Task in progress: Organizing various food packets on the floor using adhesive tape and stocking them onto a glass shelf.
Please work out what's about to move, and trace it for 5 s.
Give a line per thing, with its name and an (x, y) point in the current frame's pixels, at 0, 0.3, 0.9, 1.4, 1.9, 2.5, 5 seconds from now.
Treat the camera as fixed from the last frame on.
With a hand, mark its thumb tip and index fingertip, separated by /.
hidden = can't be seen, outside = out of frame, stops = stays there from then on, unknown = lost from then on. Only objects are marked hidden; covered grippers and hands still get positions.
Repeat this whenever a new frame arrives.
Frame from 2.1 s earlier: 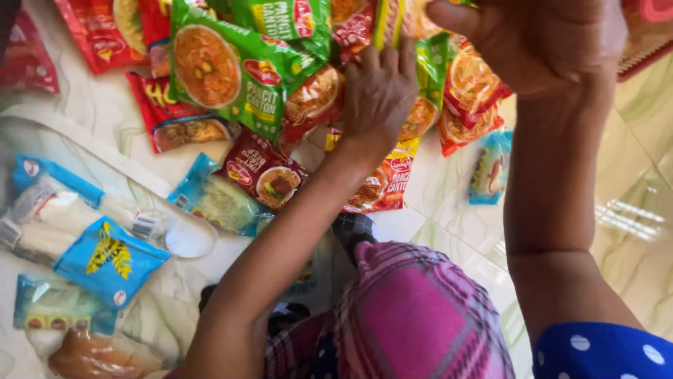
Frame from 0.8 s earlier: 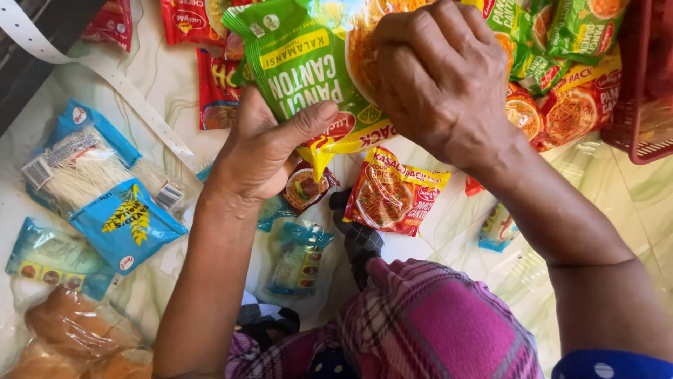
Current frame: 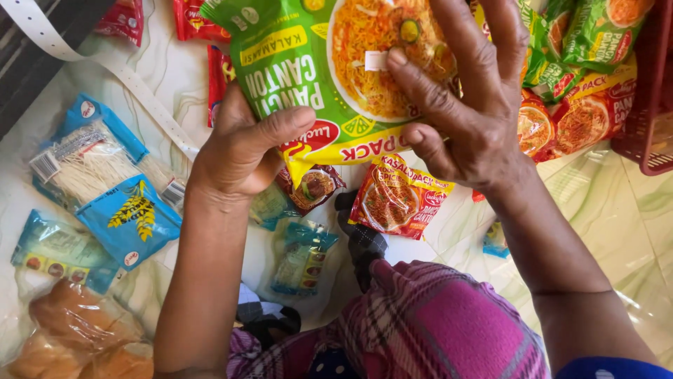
green Pancit Canton Kasalo noodle pack: (342, 76) (338, 61) outside hidden hidden hidden hidden
left hand: (303, 116)/(297, 62) (297, 111)/(289, 45) unknown
right hand: (411, 120)/(397, 55) (523, 26)/outside outside unknown

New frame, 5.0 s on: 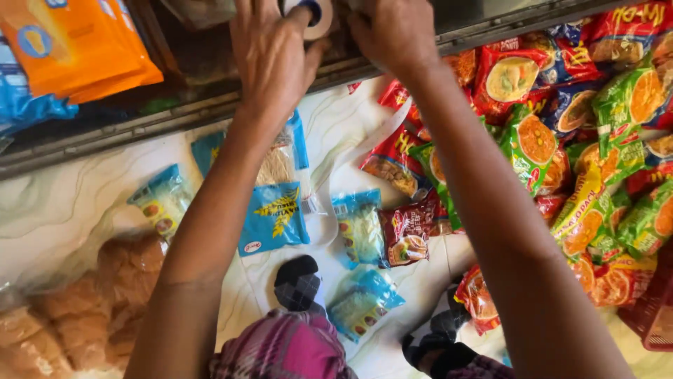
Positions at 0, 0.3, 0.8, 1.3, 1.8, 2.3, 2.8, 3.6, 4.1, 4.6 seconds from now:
white sticker tape roll with blue core: (308, 15) (316, 24) (363, 90) (369, 95) (361, 111) (367, 116) (369, 118) (397, 123) hidden hidden
left hand: (321, 44)/(304, 10) (318, 62)/(310, 32) (367, 133)/(361, 100) (369, 144)/(370, 101) (368, 149)/(355, 132) (379, 163)/(361, 131) (376, 163)/(365, 126) (380, 159)/(378, 135) unknown

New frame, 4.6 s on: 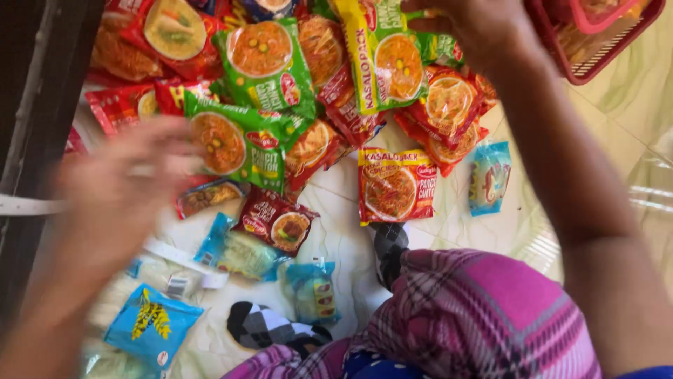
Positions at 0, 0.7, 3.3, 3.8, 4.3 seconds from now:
green Pancit Canton Kasalo noodle pack: (384, 58) (356, 36) hidden hidden hidden
left hand: (184, 167)/(184, 127) (328, 38)/(328, 27) unknown
right hand: outside (421, 12)/(420, 14) unknown

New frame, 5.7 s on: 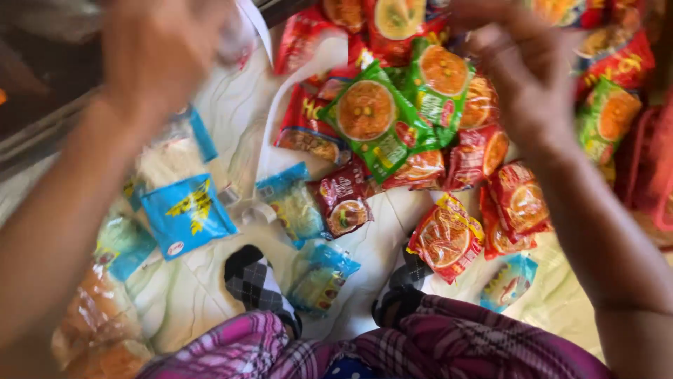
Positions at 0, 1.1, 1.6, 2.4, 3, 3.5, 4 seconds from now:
white sticker tape roll with blue core: (233, 34) (324, 94) (345, 81) (335, 91) (328, 101) hidden hidden
left hand: (248, 41)/(241, 42) (320, 94)/(335, 52) (366, 91)/(361, 84) (346, 114)/(342, 107) (340, 128)/(335, 114) unknown
right hand: (481, 34)/(464, 21) (352, 129)/(346, 109) (356, 111)/(357, 78) (363, 124)/(367, 80) (371, 117)/(372, 92) unknown

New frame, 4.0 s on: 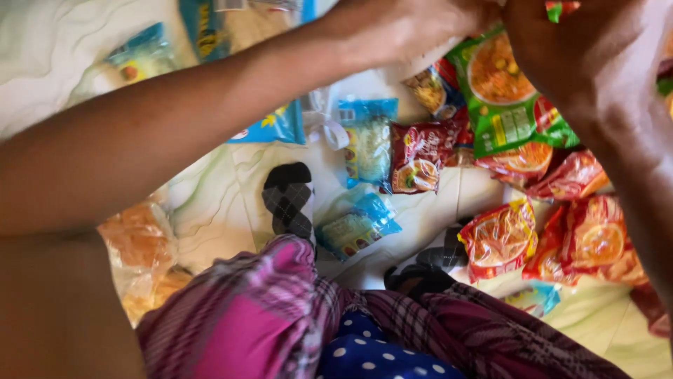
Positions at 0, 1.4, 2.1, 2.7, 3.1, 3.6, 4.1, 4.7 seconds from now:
blue and clear misua noodle pack: (265, 68) (265, 68) (272, 65) (263, 75) (266, 79) (250, 73) (247, 69) outside
left hand: (467, 22)/(468, 24) (242, 80)/(169, 47) (277, 86)/(228, 48) (267, 113)/(256, 44) (298, 127)/(237, 28) (299, 116)/(221, 20) (282, 115)/(216, 17) outside
right hand: (568, 7)/outside (529, 42)/(516, 47) outside (361, 5)/(355, 10) (309, 18)/(292, 16) (278, 42)/(265, 33) (241, 64)/outside outside

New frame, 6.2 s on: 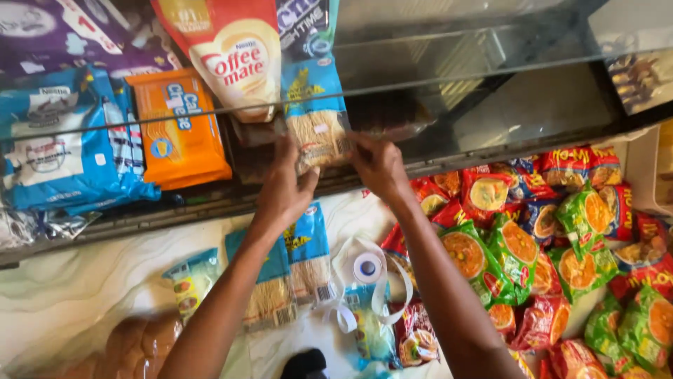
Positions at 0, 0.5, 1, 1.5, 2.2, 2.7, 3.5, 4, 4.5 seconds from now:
white sticker tape roll with blue core: (358, 254) (358, 254) (358, 254) (350, 253) (343, 252) (319, 247) (325, 231) (327, 229) (322, 232)
blue and clear misua noodle pack: (316, 111) (333, 134) hidden hidden hidden hidden hidden hidden hidden
left hand: (315, 166)/(286, 130) (296, 174)/(279, 138) (245, 255)/(225, 234) (332, 268)/(333, 256) (335, 261)/(331, 239) (304, 255)/(312, 221) (306, 242)/(293, 222) (334, 249)/(322, 228) (323, 255)/(316, 233)
right hand: (350, 153)/(351, 134) (398, 179)/(401, 162) (371, 237)/(369, 233) (354, 253)/(354, 228) (355, 265)/(358, 246) (351, 267)/(343, 237) (332, 246)/(331, 237) (339, 243)/(337, 235) (349, 229)/(352, 213)

